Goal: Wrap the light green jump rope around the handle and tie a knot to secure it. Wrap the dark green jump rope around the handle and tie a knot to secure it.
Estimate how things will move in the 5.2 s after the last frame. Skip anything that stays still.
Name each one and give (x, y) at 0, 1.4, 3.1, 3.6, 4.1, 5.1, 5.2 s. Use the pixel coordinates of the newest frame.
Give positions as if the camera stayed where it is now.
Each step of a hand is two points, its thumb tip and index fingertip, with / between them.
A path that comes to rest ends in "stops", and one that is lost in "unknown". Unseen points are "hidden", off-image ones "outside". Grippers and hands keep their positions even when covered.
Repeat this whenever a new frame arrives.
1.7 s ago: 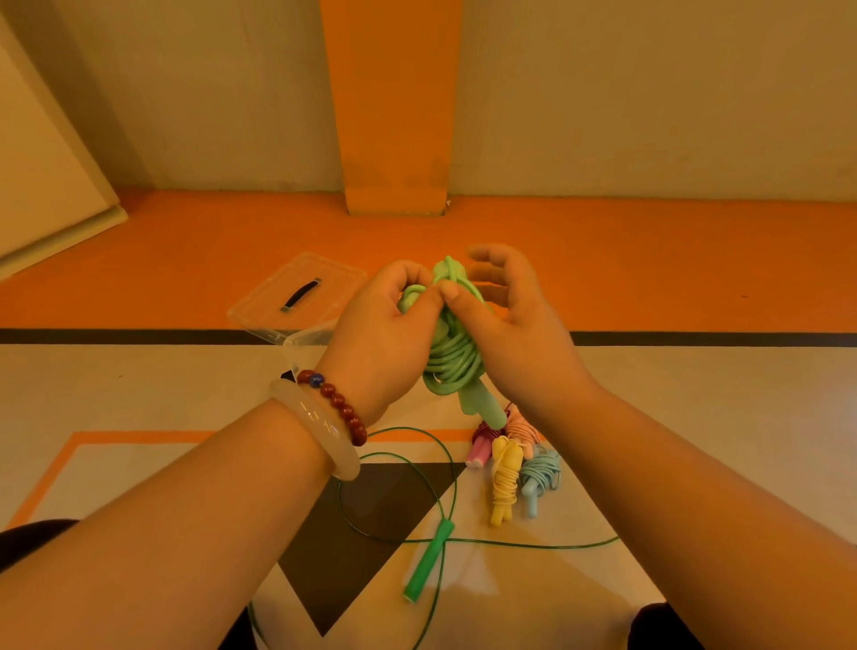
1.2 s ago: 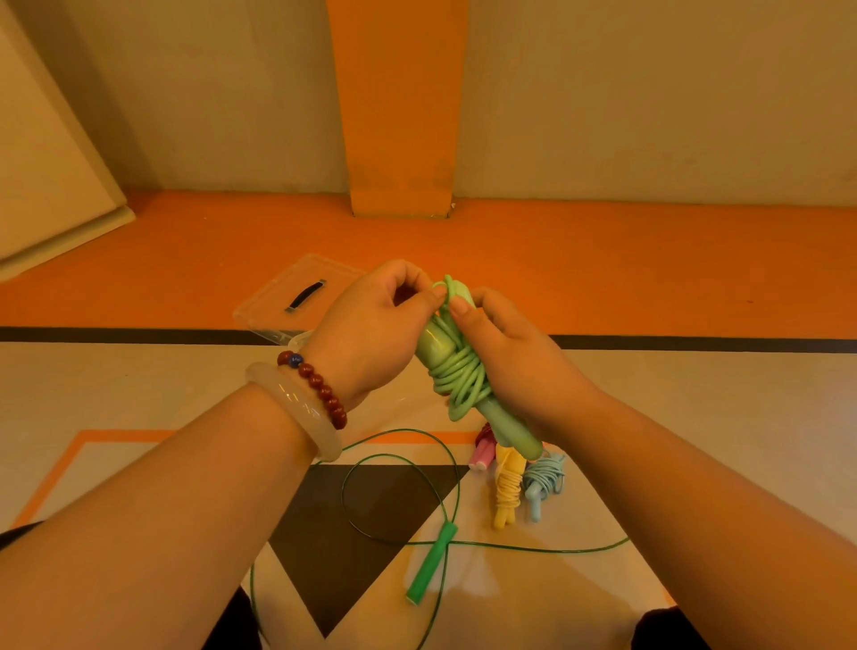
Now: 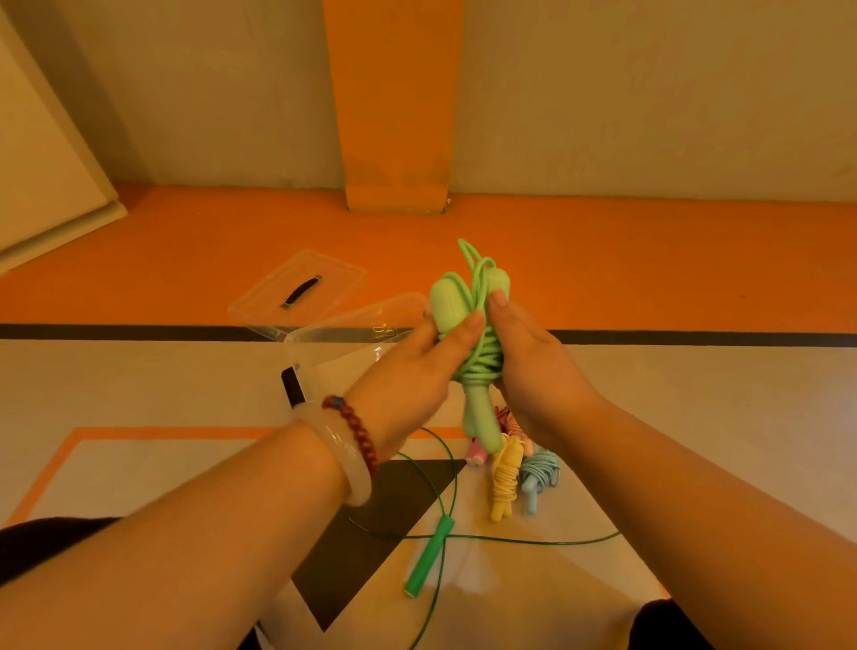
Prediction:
light green jump rope: (478, 348) (473, 402) (486, 421) (482, 368) (502, 412) (577, 535) (577, 535)
right hand: (477, 283)/(453, 296) (495, 276)/(485, 294) (491, 269)/(485, 280) (474, 338)/(496, 273) (492, 425)/(501, 375) (499, 504)/(499, 457) (480, 518)/(470, 471)

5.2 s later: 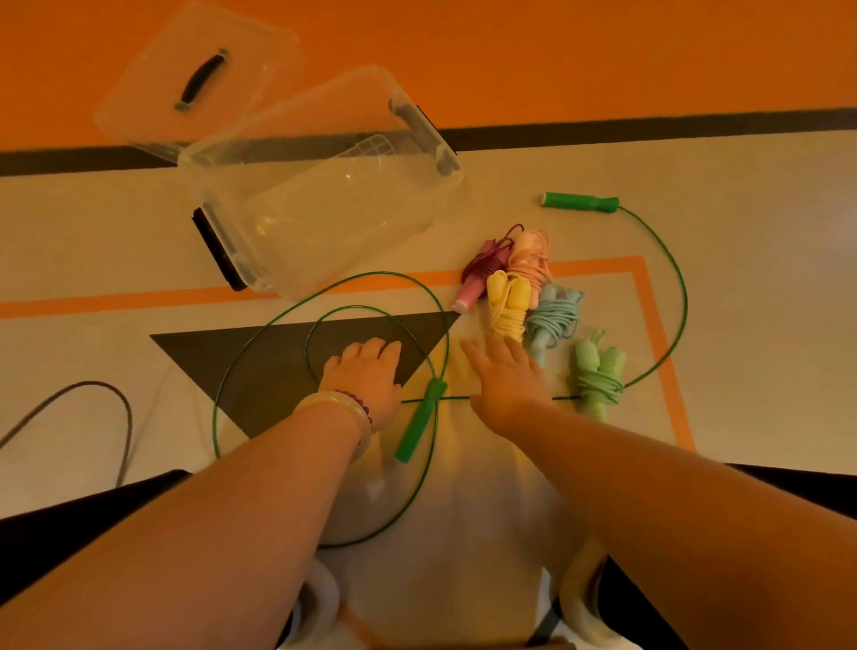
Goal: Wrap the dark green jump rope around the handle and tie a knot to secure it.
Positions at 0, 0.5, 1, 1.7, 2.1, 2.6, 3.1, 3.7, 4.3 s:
dark green jump rope: (426, 409) (426, 435) (423, 354) (300, 103) (203, 37) (270, 102) (375, 74) outside (368, 98)
left hand: (401, 378)/(396, 334) (391, 381)/(385, 351) (409, 343)/(391, 365) (326, 163)/(340, 177) (277, 94)/(280, 126) (304, 123)/(355, 142) (419, 146)/(432, 177) outside (420, 196)/(444, 186)
right hand: (479, 388)/(465, 332) (448, 417)/(432, 396) (424, 373)/(420, 340) (354, 141)/(319, 191) (410, 203)/(399, 118) (473, 37)/(425, 93) outside (411, 466)/(390, 439) outside

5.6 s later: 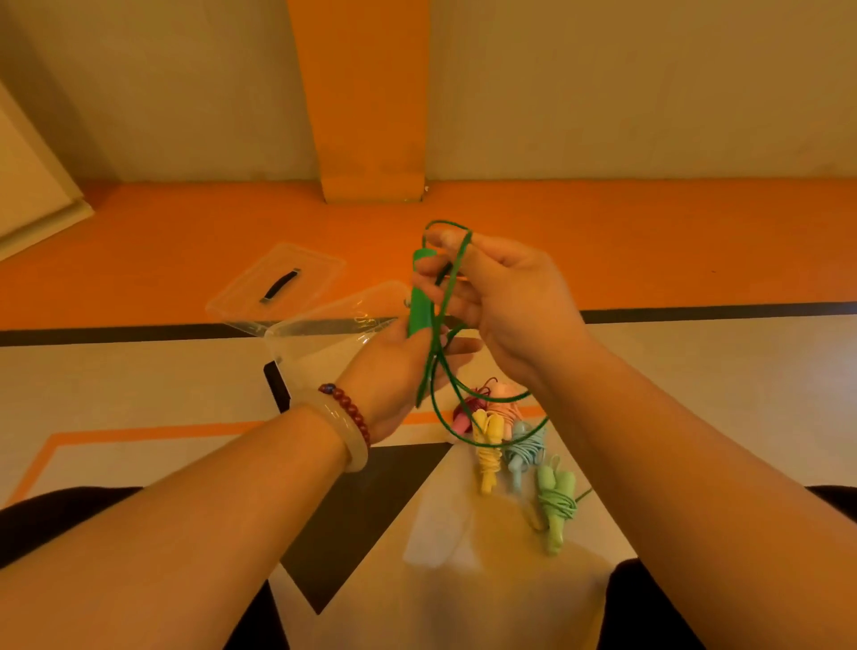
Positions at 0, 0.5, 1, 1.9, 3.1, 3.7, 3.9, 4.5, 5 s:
dark green jump rope: (427, 315) (393, 317) (363, 319) (336, 302) (368, 299) (374, 316) (418, 325) (385, 343) (441, 318)
right hand: (441, 242)/(422, 245) (418, 424)/(410, 386) (435, 289)/(429, 313) (418, 447)/(421, 456) (452, 308)/(436, 299) (414, 323)/(403, 341) (451, 277)/(437, 291) (398, 411)/(385, 401) (447, 292)/(440, 300)

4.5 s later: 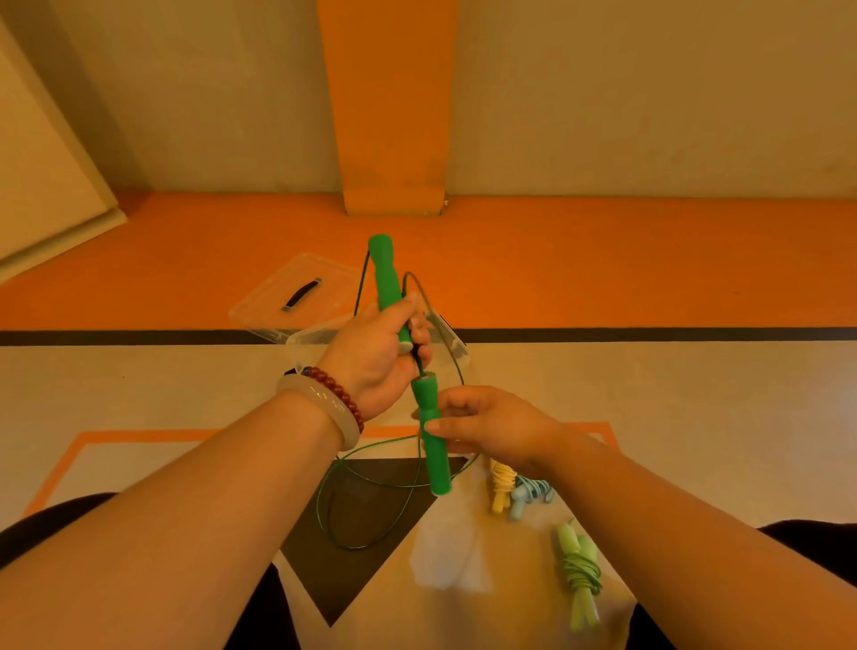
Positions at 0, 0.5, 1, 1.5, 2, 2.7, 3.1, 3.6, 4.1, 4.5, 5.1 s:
dark green jump rope: (414, 357) (470, 335) (456, 342) (452, 333) (434, 331) (382, 282) (371, 281) (375, 289) (375, 292) (382, 289) (400, 295)
left hand: (419, 296)/(416, 305) (473, 350)/(476, 331) (473, 344)/(476, 332) (466, 359)/(472, 347) (449, 363)/(456, 338) (398, 274)/(403, 271) (390, 269)/(395, 267) (395, 278)/(395, 272) (405, 288)/(391, 272) (410, 294)/(405, 272) (427, 290)/(425, 283)
right hand: (424, 425)/(411, 414) (476, 309)/(469, 316) (461, 325)/(445, 322) (547, 311)/(549, 238) (492, 329)/(488, 339) (451, 348)/(423, 367) (422, 372)/(399, 396) (406, 384)/(382, 409) (405, 374)/(380, 403) (441, 321)/(431, 343) (470, 322)/(457, 322)

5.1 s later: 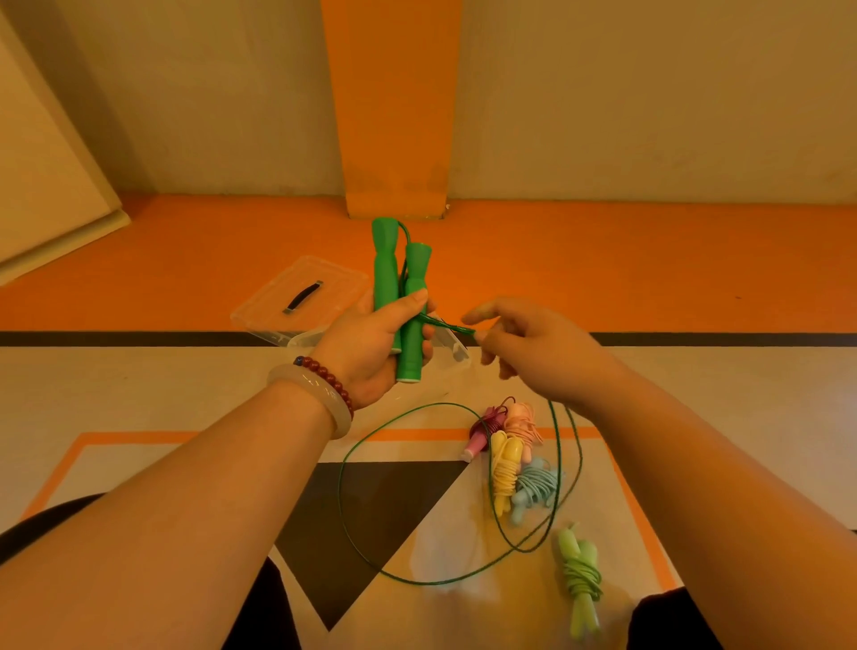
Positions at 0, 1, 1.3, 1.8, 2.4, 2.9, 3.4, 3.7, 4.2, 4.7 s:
dark green jump rope: (402, 299) (438, 310) (440, 317) (432, 318) (448, 316) (445, 313) (451, 310) (461, 317) (454, 308) (430, 303)
left hand: (428, 295)/(427, 287) (456, 307)/(467, 304) (463, 330)/(473, 315) (456, 306)/(466, 318) (430, 273)/(464, 295) (423, 273)/(461, 280) (448, 284)/(473, 296) (453, 297)/(485, 292) (461, 295)/(483, 299) (442, 285)/(453, 293)
right hand: (471, 326)/(458, 326) (464, 320)/(466, 279) (469, 321)/(458, 297) (465, 316)/(451, 307) (470, 308)/(461, 288) (460, 319)/(462, 288) (462, 317)/(463, 291) (472, 312)/(474, 286) (470, 311)/(471, 284) (474, 309)/(471, 317)

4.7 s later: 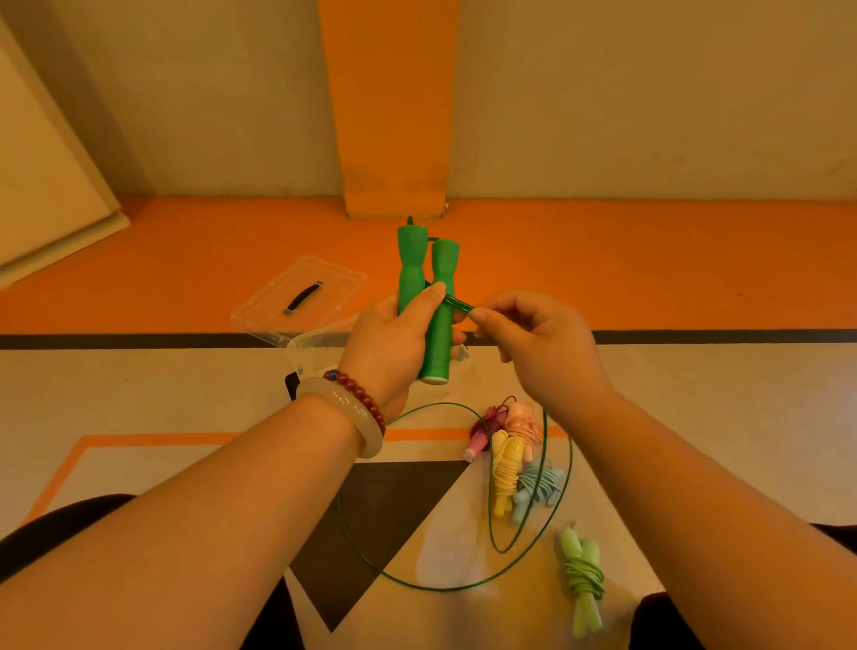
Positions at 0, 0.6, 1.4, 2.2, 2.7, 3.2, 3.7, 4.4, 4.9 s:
dark green jump rope: (428, 303) (438, 314) (447, 369) (445, 360) (424, 334) (444, 334) (449, 333) (463, 319) (450, 318)
left hand: (441, 284)/(452, 292) (461, 306)/(480, 309) (456, 388)/(468, 400) (437, 384)/(434, 391) (451, 342)/(452, 346) (469, 343)/(491, 329) (482, 347)/(506, 337) (470, 331)/(454, 268) (469, 326)/(469, 311)
right hand: (473, 309)/(470, 316) (508, 327)/(501, 357) (528, 328)/(561, 366) (462, 319)/(491, 343) (461, 329)/(477, 342) (483, 313)/(469, 318) (493, 310)/(461, 298) (485, 299)/(469, 293) (470, 309)/(456, 309)

